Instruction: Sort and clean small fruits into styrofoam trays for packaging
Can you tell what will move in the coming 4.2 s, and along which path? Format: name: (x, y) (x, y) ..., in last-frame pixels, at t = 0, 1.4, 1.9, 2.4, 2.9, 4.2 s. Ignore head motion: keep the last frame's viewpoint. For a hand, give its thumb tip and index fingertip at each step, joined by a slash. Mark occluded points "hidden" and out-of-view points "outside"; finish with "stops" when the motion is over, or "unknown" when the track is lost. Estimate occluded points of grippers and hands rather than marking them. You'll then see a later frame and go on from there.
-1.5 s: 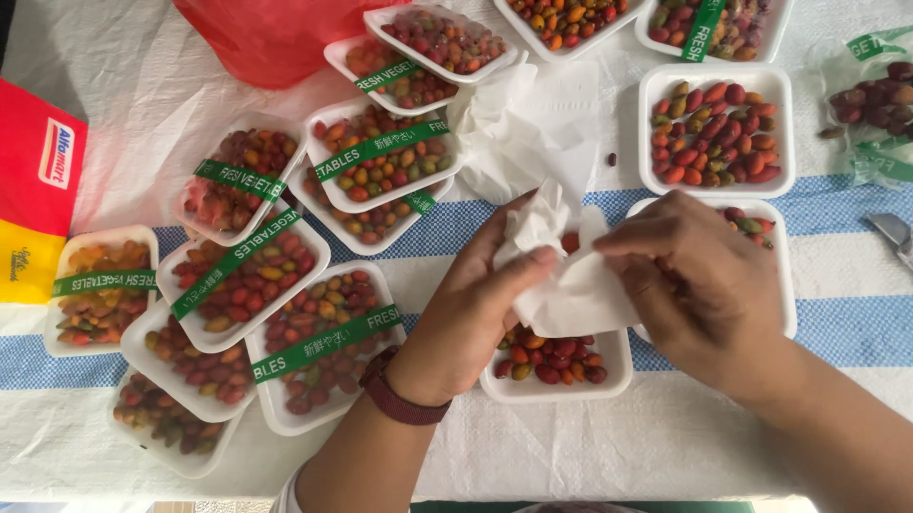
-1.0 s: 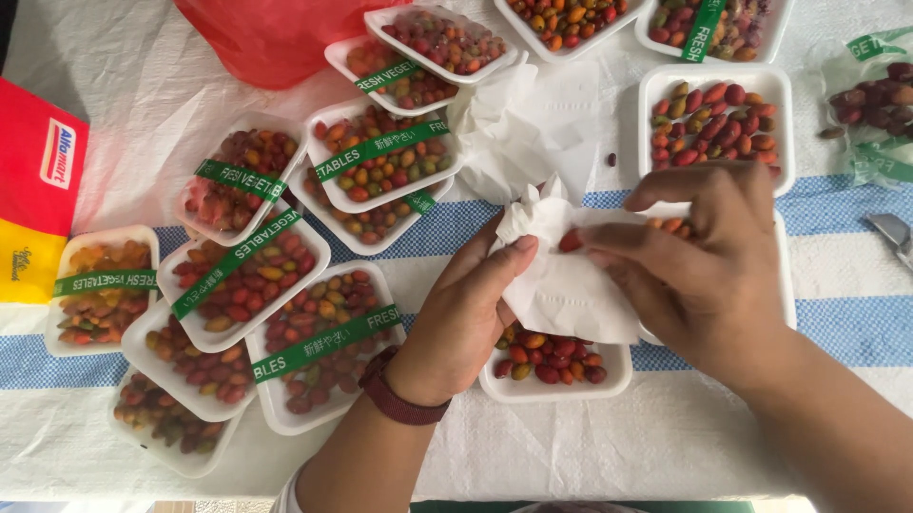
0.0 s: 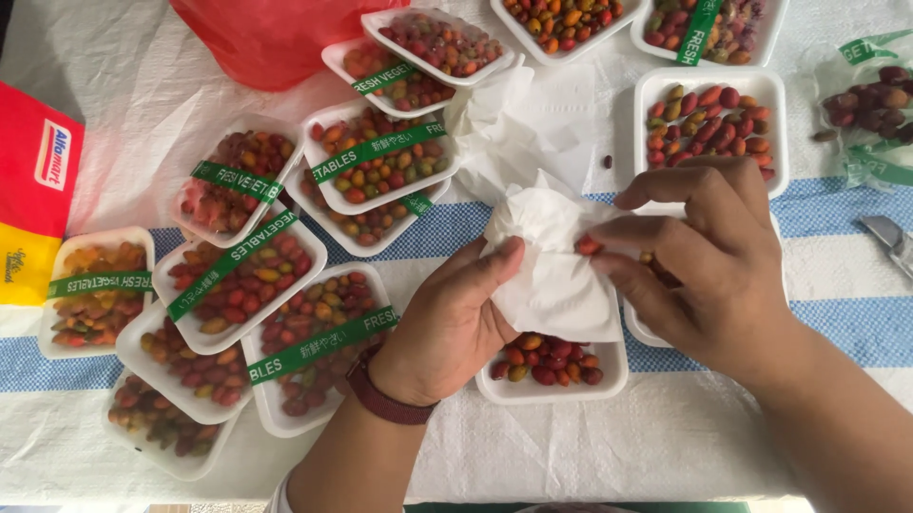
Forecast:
white paper tissue: (552, 262) (411, 193) (412, 194) (412, 188) (415, 188) (542, 270)
small bright red fruit: (588, 247) (675, 196) hidden hidden hidden hidden
left hand: (517, 247)/(553, 234) (348, 196)/(351, 150) (346, 195)/(350, 147) (343, 194)/(358, 151) (345, 196)/(356, 149) (517, 287)/(526, 267)
right hand: (597, 255)/(603, 233) (676, 209)/(669, 191) (703, 195)/(683, 190) (612, 262)/(600, 250) (597, 255)/(579, 244) (607, 248)/(570, 257)

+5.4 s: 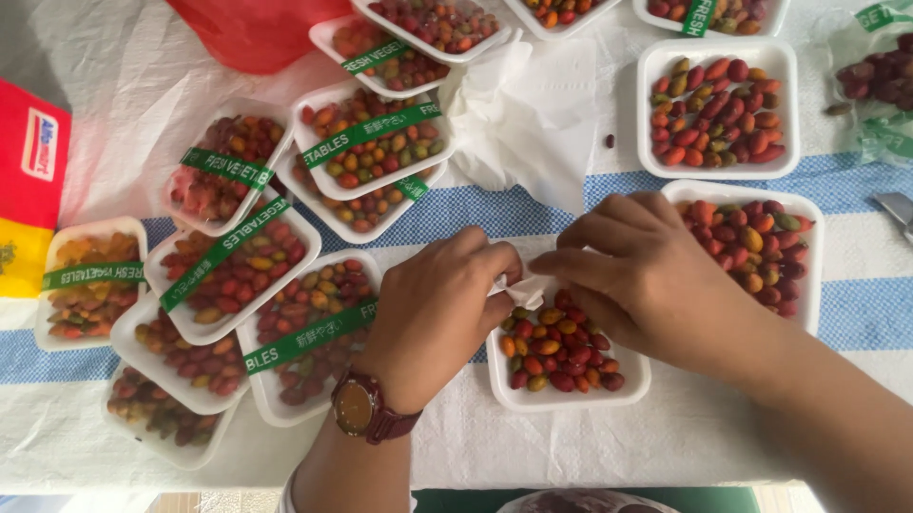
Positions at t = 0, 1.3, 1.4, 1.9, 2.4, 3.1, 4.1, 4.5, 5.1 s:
white paper tissue: (525, 288) (522, 297) (526, 296) (543, 301) (608, 280) (568, 337) (612, 305) (619, 247) (576, 260)
partly filled white foam tray of fruits: (568, 335) (568, 335) (568, 335) (564, 366) (563, 355) (561, 353) (551, 310) stops
left hand: (504, 304)/(509, 282) (506, 342)/(495, 265) (508, 342)/(513, 275) (513, 339)/(524, 263) (507, 320)/(516, 270) (510, 302)/(517, 266) (490, 282)/(491, 242) stops
right hand: (558, 281)/(536, 262) (610, 320)/(549, 292) (607, 315)/(554, 291) (582, 307)/(558, 311) (656, 302)/(644, 279) (610, 339)/(573, 332) (659, 294)/(634, 304) (661, 247)/(624, 238) (638, 264)/(603, 258)

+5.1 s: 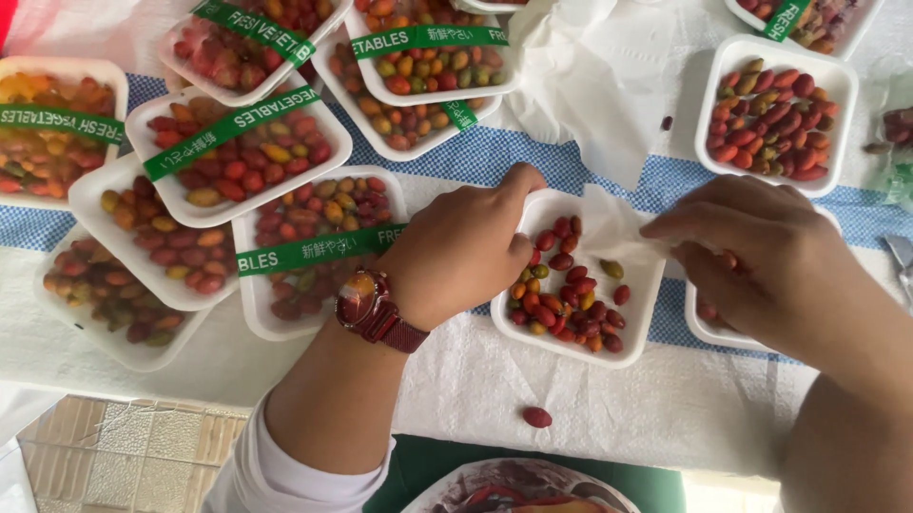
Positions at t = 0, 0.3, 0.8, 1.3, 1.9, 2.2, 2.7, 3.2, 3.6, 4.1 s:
white paper tissue: (622, 231) (624, 315) (642, 227) (603, 270) (636, 215) (724, 186) (607, 338) (612, 251) (601, 316) (587, 273)
left hand: (516, 238)/(529, 193) (519, 240)/(530, 195) (518, 240)/(530, 193) (517, 238)/(530, 196) (534, 200)/(530, 157) (501, 415)/(538, 418) (576, 239)/(590, 194) (535, 207)/(550, 181) (520, 205)/(542, 182) (524, 210)/(536, 185)
right hand: (686, 246)/(653, 233) (663, 285)/(632, 312) (708, 222)/(666, 210) (616, 285)/(616, 280) (674, 225)/(653, 216) (781, 185)/(742, 181) (629, 354)/(634, 352) (630, 255)/(639, 246) (641, 314)/(627, 328) (590, 276)/(588, 269)

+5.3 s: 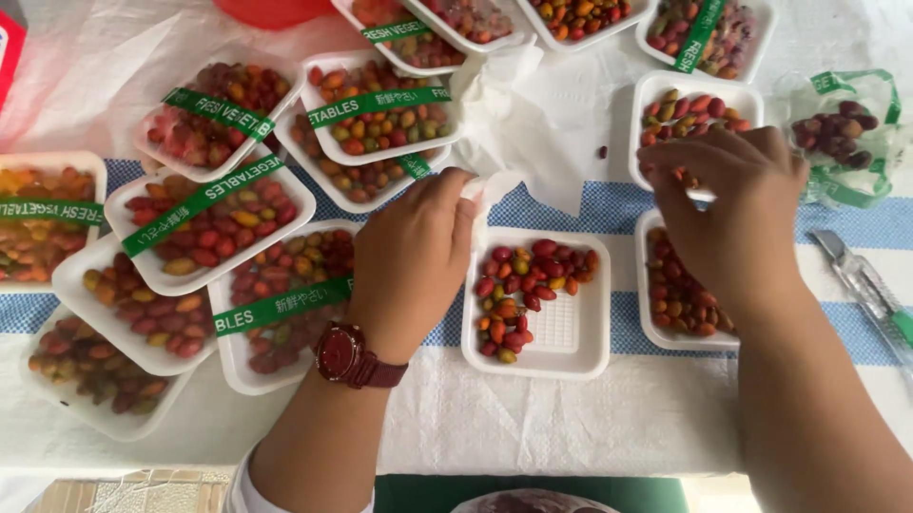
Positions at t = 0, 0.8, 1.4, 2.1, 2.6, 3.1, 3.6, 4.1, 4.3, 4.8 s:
white paper tissue: (488, 191) (463, 195) (452, 203) (453, 203) (451, 205) (458, 205) (465, 205) (474, 206) (540, 233) (531, 293)
small orange-red oval fruit: hidden hidden (663, 350) (663, 350) (663, 350) (602, 372) hidden hidden hidden hidden
small dark red fruit: hidden (607, 254) (669, 217) (749, 169) hidden hidden hidden hidden hidden hidden
left hand: (468, 201)/(467, 196) (479, 204)/(467, 184) (483, 182)/(479, 158) (480, 186)/(478, 163) (478, 191)/(476, 165) (480, 195)/(476, 182) (481, 197)/(472, 182) (482, 199)/(491, 177) (523, 232)/(528, 197) (484, 188)/(477, 155)
right hand: (651, 165)/(643, 162) (607, 258)/(596, 248) (643, 264)/(620, 272) (745, 192)/(767, 158) (706, 290)/(698, 310) (632, 383)/(614, 363) (544, 352)/(536, 333) (652, 222)/(632, 199) (604, 269)/(571, 197) (534, 325)/(528, 316)

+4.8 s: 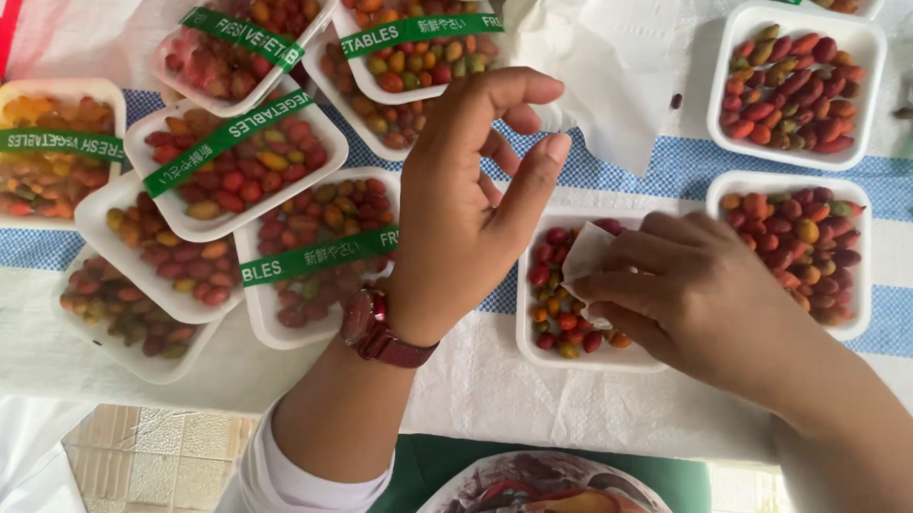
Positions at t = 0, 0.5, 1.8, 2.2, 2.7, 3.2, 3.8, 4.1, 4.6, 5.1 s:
white paper tissue: (588, 264) (644, 276) (557, 271) (577, 238) (571, 291) (567, 261) (600, 257) (626, 264) (663, 276) (554, 136)
left hand: (559, 138)/(553, 97) (552, 145)/(554, 130) (544, 161)/(556, 138) (542, 161)/(551, 142) (543, 194)/(534, 190) (541, 210)/(551, 208) (542, 207)/(547, 212) (543, 207)/(543, 211) (554, 202)/(547, 189) (566, 146)/(567, 116)
right hand: (587, 300)/(581, 289) (655, 293)/(640, 269) (547, 271)/(532, 257) (583, 260)/(558, 243) (575, 321)/(573, 323) (570, 290)/(574, 286) (605, 283)/(596, 276) (632, 282)/(624, 275) (668, 285)/(660, 281) (604, 280)/(602, 266)

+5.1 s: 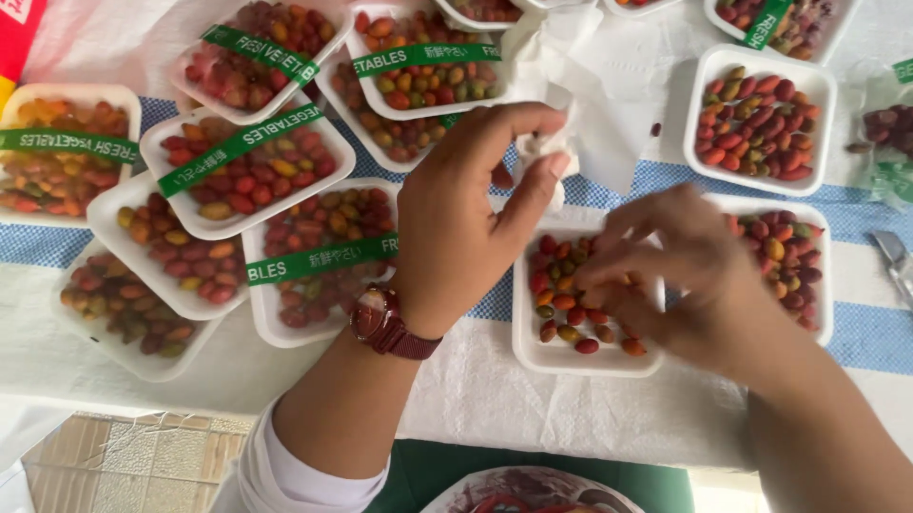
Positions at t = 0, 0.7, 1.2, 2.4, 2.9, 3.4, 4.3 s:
white paper tissue: (548, 150) (543, 149) (546, 167) (554, 170) (550, 183) (547, 207) (549, 218)
small dark red fruit: hidden hidden hidden (700, 221) outside hidden hidden
left hand: (559, 159)/(560, 133) (553, 155)/(547, 124) (553, 160)/(546, 149) (559, 177)/(559, 167) (557, 182)/(551, 173) (572, 212)/(543, 187) (569, 219)/(548, 205)
right hand: (591, 286)/(589, 272) (863, 130)/(860, 127) outside (715, 224)/(702, 218) outside outside (649, 271)/(629, 267)

